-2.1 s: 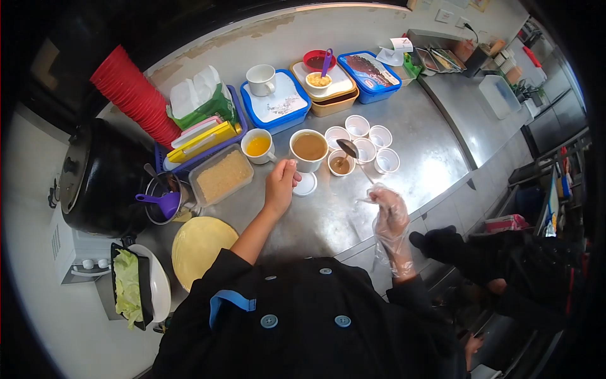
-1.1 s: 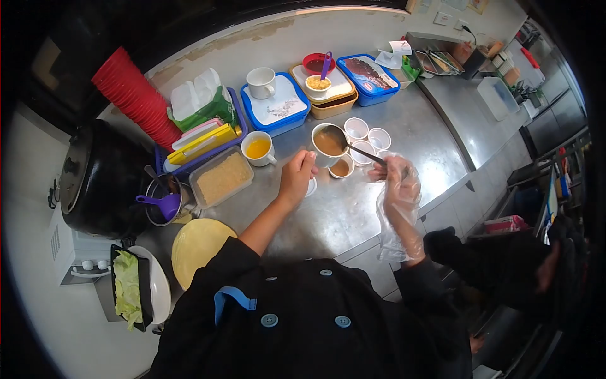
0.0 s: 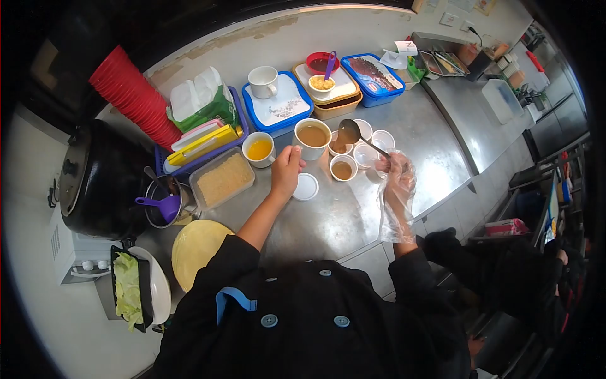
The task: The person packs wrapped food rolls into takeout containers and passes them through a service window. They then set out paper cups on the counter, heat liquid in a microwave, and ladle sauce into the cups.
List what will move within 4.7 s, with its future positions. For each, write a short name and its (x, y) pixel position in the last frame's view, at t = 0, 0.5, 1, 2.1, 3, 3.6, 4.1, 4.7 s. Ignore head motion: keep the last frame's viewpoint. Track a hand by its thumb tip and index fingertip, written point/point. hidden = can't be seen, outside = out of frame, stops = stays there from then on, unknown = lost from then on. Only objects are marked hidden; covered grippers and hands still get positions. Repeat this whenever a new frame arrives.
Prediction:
white mug of brown sauce: (312, 138) (314, 135) (349, 124) (338, 115) (347, 123) (367, 139) (346, 135) (345, 127)
metal ladle: (362, 139) (369, 143) (372, 132) (383, 132) (390, 124) (392, 150) (394, 152) (378, 168)
left hand: (298, 147)/(302, 159) (299, 143)/(303, 154) (333, 130)/(334, 141) (327, 118)/(328, 131) (332, 126)/(333, 137) (352, 141)/(349, 152) (333, 136)/(333, 148) (330, 131)/(332, 145)
right hand: (395, 160)/(390, 157) (405, 165)/(403, 160) (407, 145)/(400, 142) (418, 146)/(414, 143) (426, 160)/(423, 155) (434, 165)/(428, 163) (437, 174)/(432, 171) (398, 194)/(397, 186)

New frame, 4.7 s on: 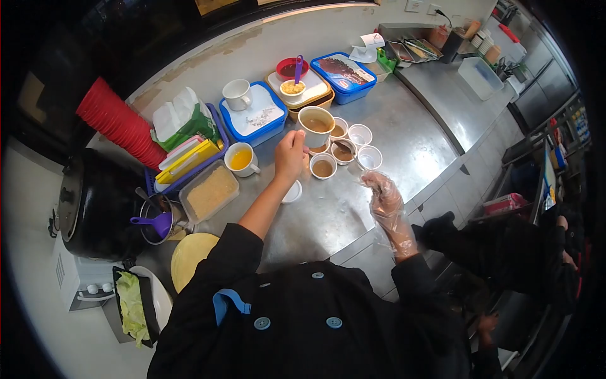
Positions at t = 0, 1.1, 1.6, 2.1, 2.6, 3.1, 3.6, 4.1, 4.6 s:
white mug of brown sauce: (315, 125) (356, 125) (341, 122) (333, 119) (333, 120) (367, 134) (382, 139) (381, 141) (387, 144)
metal ladle: (352, 159) (377, 136) (381, 126) (383, 127) (382, 138) (394, 151) (390, 171) (387, 177) (398, 171)
left hand: (301, 131)/(305, 144) (344, 127)/(340, 134) (331, 121)/(329, 134) (321, 119)/(322, 128) (318, 122)/(319, 132) (359, 135)/(352, 137) (373, 153)/(368, 148) stops
right hand: (376, 181)/(373, 174) (414, 140)/(408, 139) (424, 139)/(420, 138) (410, 145)/(407, 142) (409, 159)/(407, 157) (426, 181)/(422, 177) (401, 204)/(398, 190) (398, 214)/(393, 198) (407, 209)/(406, 189)

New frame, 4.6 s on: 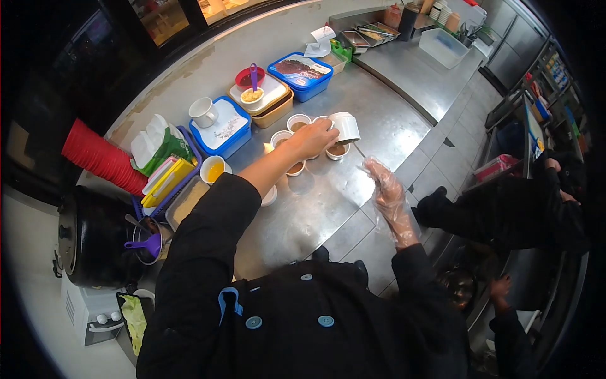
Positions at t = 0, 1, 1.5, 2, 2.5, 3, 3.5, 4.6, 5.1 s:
white mug of brown sauce: (345, 127) (343, 124) (338, 122) (333, 117) (329, 111) (343, 115) (344, 119) (334, 115) (310, 78)
left hand: (336, 141)/(330, 137) (333, 137)/(329, 133) (332, 133)/(327, 129) (327, 122)/(319, 120) (322, 109)/(314, 111) (335, 127)/(327, 123) (338, 130)/(330, 126) (327, 114)/(318, 115) (296, 76)/(298, 87)
right hand: (378, 186)/(370, 166) (379, 187)/(365, 167) (378, 190)/(367, 174) (377, 189)/(375, 180) (384, 175)/(382, 168) (383, 176)/(370, 157) (387, 184)/(376, 165) (385, 171)/(382, 166) (378, 175)/(375, 165)

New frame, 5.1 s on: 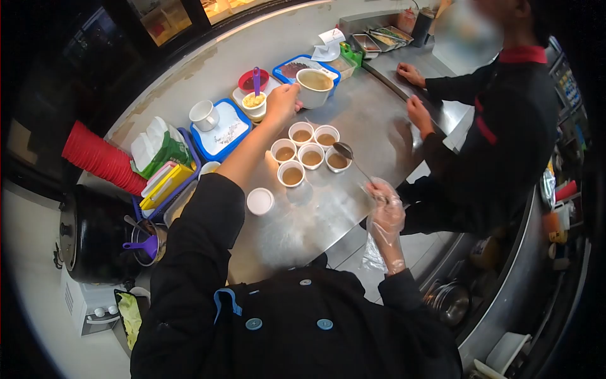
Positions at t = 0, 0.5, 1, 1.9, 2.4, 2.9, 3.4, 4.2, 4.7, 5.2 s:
white mug of brown sauce: (313, 87) (295, 58) (299, 60) stops
metal ladle: (354, 162) (363, 153) (357, 140) (359, 138) (324, 48) (312, 56) stops
black tray of lettuce: (130, 317) (130, 317) (130, 317) (130, 317) (130, 317) (130, 317) (130, 317) (130, 317) (130, 317) (137, 327)
left hand: (298, 85)/(300, 96) (290, 61)/(293, 67) (295, 64)/(298, 70) (310, 99)/(311, 90) (272, 208)/(269, 201) (246, 264)/(241, 258) (269, 213)/(255, 184) (172, 319)/(150, 306) (136, 360)/(130, 358) (124, 344)/(123, 341)
right hand: (376, 197)/(375, 186) (401, 182)/(394, 177) (396, 160)/(390, 160) (398, 160)/(392, 158) (358, 55)/(356, 55) (328, 39)/(326, 44) (347, 192)/(344, 196) (182, 291)/(185, 289) (156, 338)/(161, 335) (160, 342)/(166, 340)

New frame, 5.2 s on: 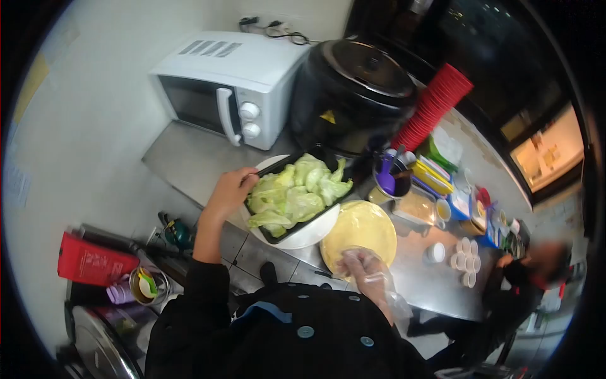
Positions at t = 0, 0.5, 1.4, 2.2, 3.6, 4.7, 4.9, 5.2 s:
black tray of lettuce: (296, 194) (305, 192) (426, 340) (405, 330) hidden hidden hidden hidden
yellow plate of crepe wrappers: (359, 238) (359, 238) (359, 238) (359, 238) (359, 238) (362, 243) (379, 262) (327, 217)
stainless steel fridge door: hidden hidden (358, 297) (387, 333) (388, 322) hidden hidden hidden
left hand: (251, 177)/(250, 172) (258, 183)/(255, 177) (426, 327)/(425, 323) (399, 333)/(396, 324) (384, 329)/(385, 327) (326, 242)/(325, 233) (340, 262)/(340, 251) (274, 217)/(278, 204)
right hand: (352, 255)/(347, 256) (401, 310)/(397, 306) (391, 362)/(394, 360) (414, 343)/(412, 345) (366, 304)/(362, 302) (403, 256)/(398, 258) (419, 273)/(414, 270) (387, 234)/(381, 229)

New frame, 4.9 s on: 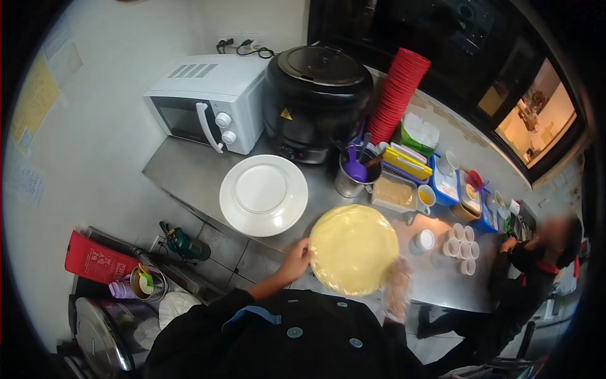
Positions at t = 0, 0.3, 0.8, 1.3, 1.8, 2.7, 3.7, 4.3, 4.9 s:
yellow plate of crepe wrappers: (353, 249) (288, 203) (258, 192) (283, 195) (294, 193) stops
left hand: (310, 249)/(311, 239) (237, 203)/(242, 193) (211, 181)/(221, 178) (233, 193)/(245, 192) (235, 206)/(239, 204) (300, 303)/(295, 299) (261, 232)/(253, 234) (262, 231)/(250, 234) (214, 195)/(212, 193)
right hand: (397, 258)/(391, 256) (347, 215)/(345, 212) (308, 198)/(308, 199) (330, 196)/(330, 198) (361, 226)/(355, 226) (424, 289)/(420, 293) (442, 285)/(441, 287) (444, 285)/(443, 285) (393, 257)/(393, 258)

